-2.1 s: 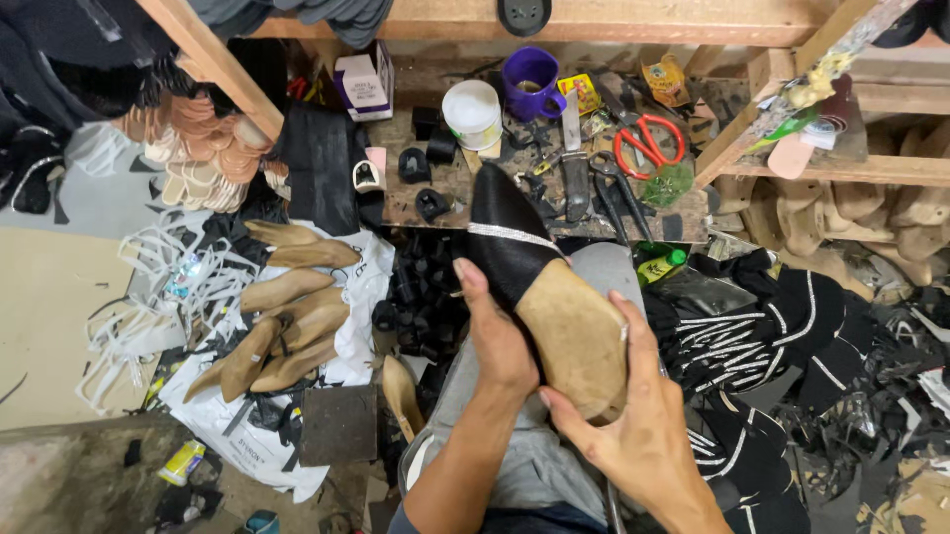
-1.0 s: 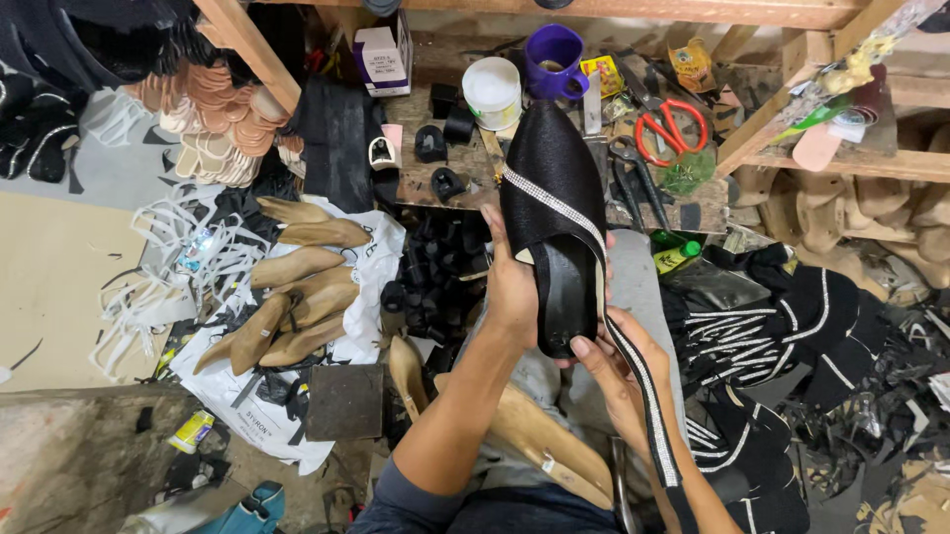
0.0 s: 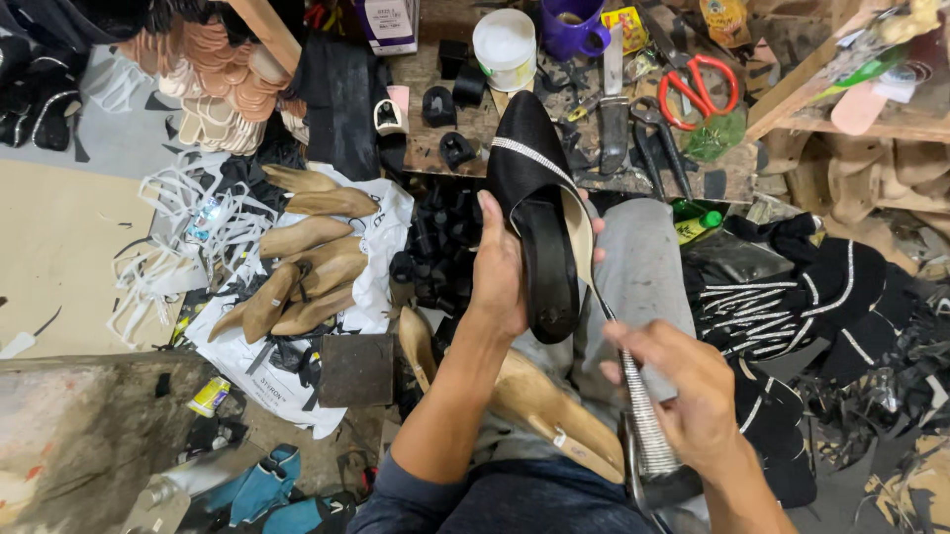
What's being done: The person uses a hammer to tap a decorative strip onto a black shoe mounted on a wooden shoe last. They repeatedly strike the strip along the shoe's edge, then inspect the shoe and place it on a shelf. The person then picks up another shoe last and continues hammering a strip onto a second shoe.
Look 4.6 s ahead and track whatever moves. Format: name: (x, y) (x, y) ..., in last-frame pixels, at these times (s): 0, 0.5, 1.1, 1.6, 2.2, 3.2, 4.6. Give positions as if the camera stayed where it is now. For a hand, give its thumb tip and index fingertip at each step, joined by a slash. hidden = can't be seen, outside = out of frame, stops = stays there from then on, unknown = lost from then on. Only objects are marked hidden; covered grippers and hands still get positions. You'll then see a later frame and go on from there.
black slingback shoe with rhinestone strip: (537, 217) (541, 207) (569, 201) (572, 198) (608, 179) (603, 185) (582, 194)
left hand: (478, 195)/(579, 192) (486, 201)/(576, 201) (538, 227)/(532, 151) (563, 225)/(526, 150) (589, 297)/(546, 199) (591, 280)/(548, 212) (542, 251)/(560, 220)
right hand: (604, 364)/(609, 321) (589, 402)/(588, 373) (600, 354)/(588, 318) (608, 308)/(600, 285) (614, 292)/(612, 282) (617, 297)/(612, 283) (608, 311)/(601, 309)

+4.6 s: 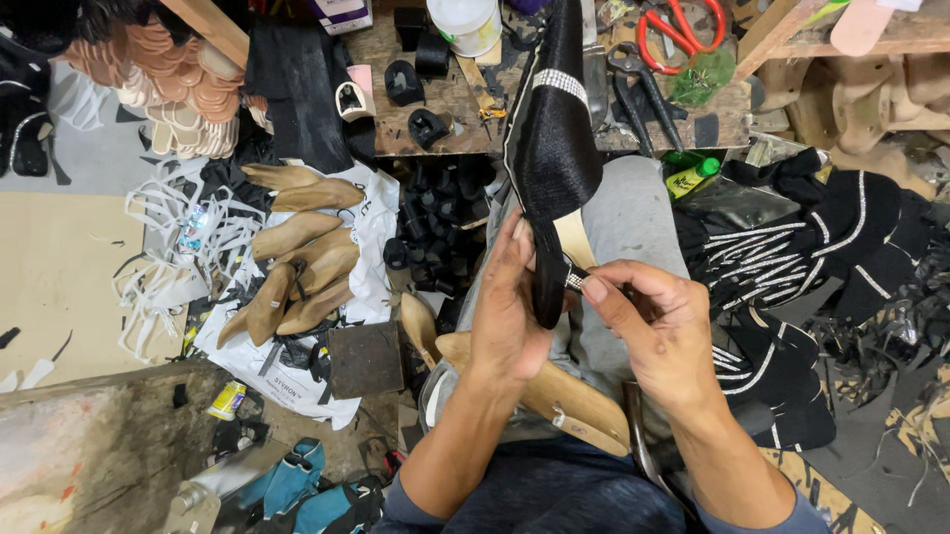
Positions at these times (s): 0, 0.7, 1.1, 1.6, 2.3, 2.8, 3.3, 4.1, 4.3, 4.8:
black slingback shoe with rhinestone strip: (552, 166) (506, 168) (514, 178) (541, 165) (537, 189) (508, 165) (509, 177) (552, 150) (596, 157) (644, 172)
left hand: (515, 232)/(533, 196) (501, 240)/(560, 260) (523, 234)/(586, 208) (500, 251)/(561, 211) (493, 225)/(564, 196) (499, 241)/(523, 185) (522, 253)/(533, 197) (574, 271)/(540, 197) (576, 282)/(535, 201) (573, 285)/(549, 218)
right hand: (591, 288)/(585, 285) (627, 302)/(641, 253) (567, 304)/(613, 234) (604, 298)/(590, 274) (589, 280)/(568, 279) (603, 309)/(607, 289) (600, 352)/(625, 319) (599, 307)/(608, 323) (641, 284)/(654, 277) (625, 266)/(628, 256)

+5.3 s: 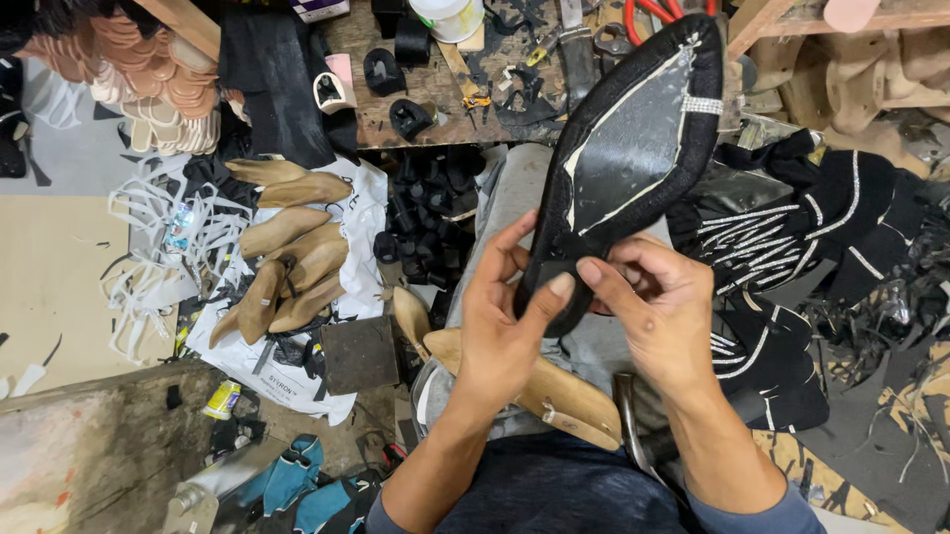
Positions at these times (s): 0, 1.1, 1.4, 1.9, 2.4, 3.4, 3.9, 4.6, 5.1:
black slingback shoe with rhinestone strip: (617, 175) (628, 177) (615, 189) (563, 190) (502, 193) (539, 172) (543, 167) (500, 162) (499, 139)
left hand: (567, 279)/(533, 213) (563, 247)/(546, 208) (574, 259)/(558, 215) (519, 254)/(517, 197) (452, 234)/(448, 206) (464, 234)/(547, 210) (506, 272)/(540, 241) (468, 228)/(513, 196) (479, 223)/(508, 194)
right hand: (584, 263)/(596, 270) (588, 259)/(592, 260) (589, 273)/(592, 271) (563, 301)/(570, 270) (530, 369)/(532, 327) (557, 323)/(539, 304) (563, 313)/(557, 284) (558, 306)/(576, 240) (561, 226)/(553, 187)

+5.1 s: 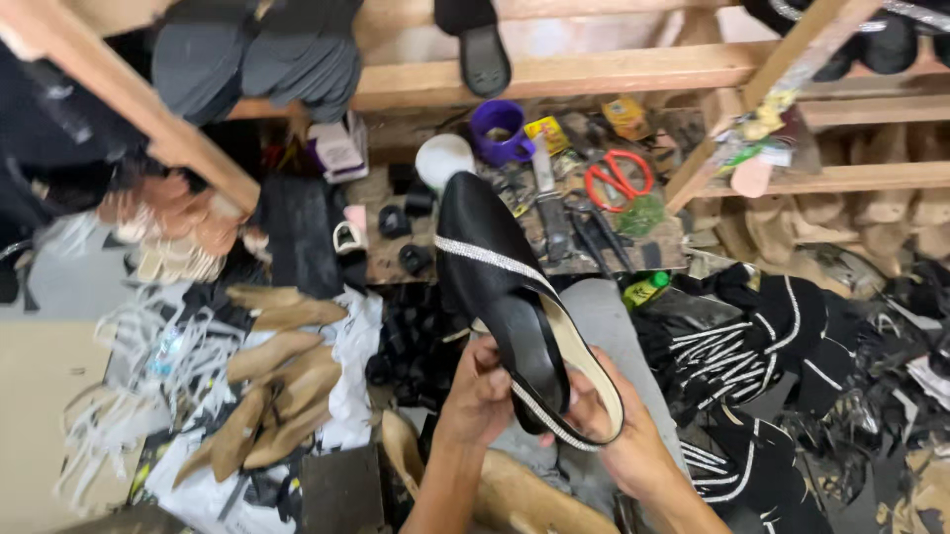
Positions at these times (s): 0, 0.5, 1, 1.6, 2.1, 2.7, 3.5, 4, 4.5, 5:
black slingback shoe with rhinestone strip: (512, 300) (624, 205) (659, 15) outside stops
left hand: (503, 378)/(524, 349) (545, 319)/(557, 289) (540, 336)/(549, 311) (547, 137)/(561, 59) outside outside outside outside (527, 357)/(533, 332) (508, 339)/(514, 310)
right hand: (574, 380)/(561, 341) (701, 299)/(697, 275) outside (547, 358)/(540, 347) (567, 364)/(560, 355) (553, 360)/(546, 353) (552, 357)/(546, 353) (552, 356)/(547, 350) (545, 362)/(539, 348) (578, 241)/(566, 230)

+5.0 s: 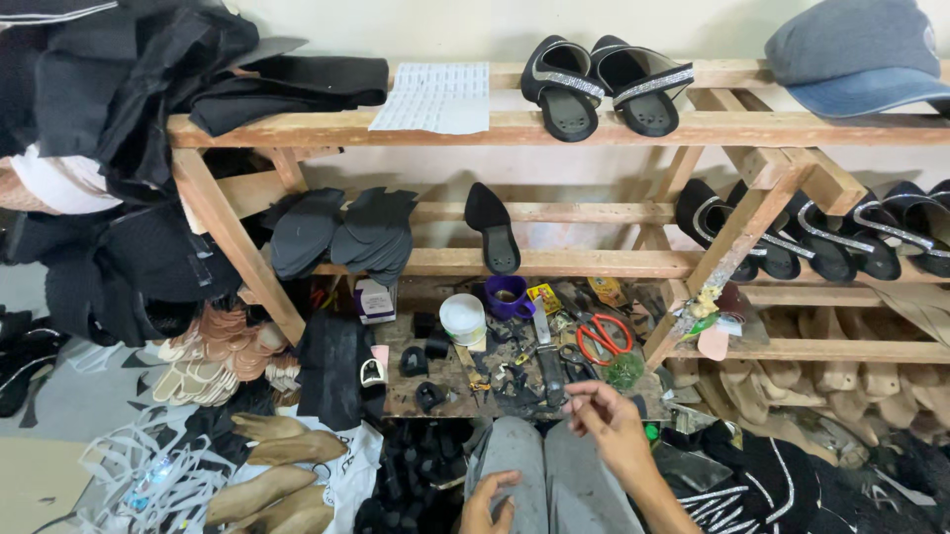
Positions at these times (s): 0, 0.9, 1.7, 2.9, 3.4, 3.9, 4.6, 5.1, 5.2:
black slingback shoe with rhinestone strip: (638, 85) hidden (792, 356) hidden hidden hidden hidden hidden hidden
black pointed insole: (493, 227) (493, 227) (493, 227) (493, 227) (580, 333) outside outside outside outside
left hand: (513, 494)/(519, 464) (522, 501)/(532, 486) (498, 510)/(510, 495) (497, 299)/(481, 294) (567, 413)/(566, 393) outside (492, 532)/(500, 525) (480, 531)/(526, 515) (476, 521)/(526, 495)
right hand: (576, 401)/(567, 391) (666, 315)/(662, 290) (782, 451)/(803, 433) (777, 450)/(767, 440) outside/(710, 515) outside/(588, 513) outside outside outside

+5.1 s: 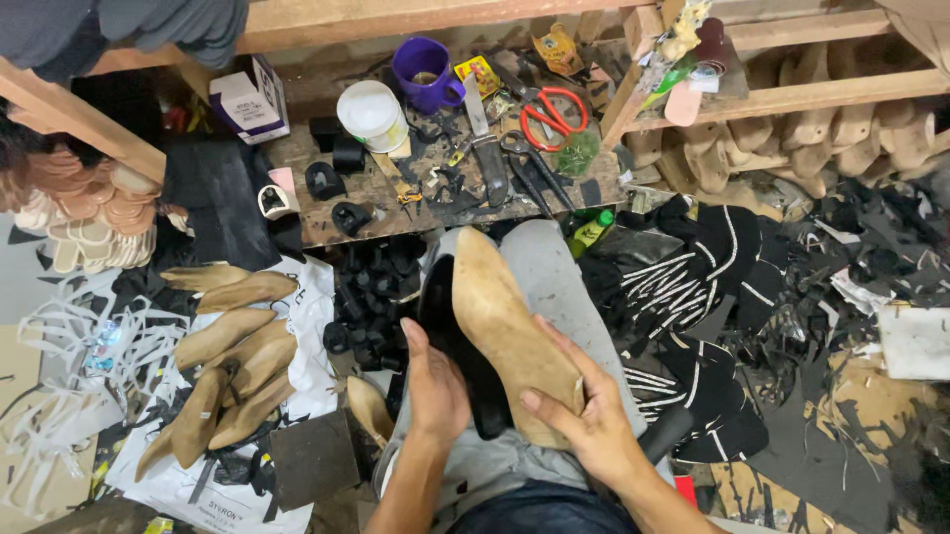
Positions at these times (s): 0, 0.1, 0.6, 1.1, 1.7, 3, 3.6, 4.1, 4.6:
wooden shoe last: (508, 334) (498, 334) (505, 333) (495, 350) (449, 267) (497, 298) (509, 287) (504, 292) (507, 303)
black pointed insole: (453, 341) (446, 327) (445, 305) (436, 323) hidden (434, 264) (452, 253) stops
left hand: (411, 321)/(463, 298) (399, 313)/(457, 279) (414, 318)/(498, 275) (494, 373)/(510, 296) (390, 219)/(454, 203) (479, 310)/(523, 247) (466, 282)/(535, 237) (416, 262)/(537, 242) (418, 275)/(531, 245)
right hand: (526, 401)/(539, 328) (513, 402)/(530, 330) (516, 404)/(531, 331) (506, 418)/(530, 358) (522, 363)/(513, 291) (547, 416)/(526, 326) (560, 401)/(535, 322) (555, 411)/(536, 320) (553, 416)/(531, 326)

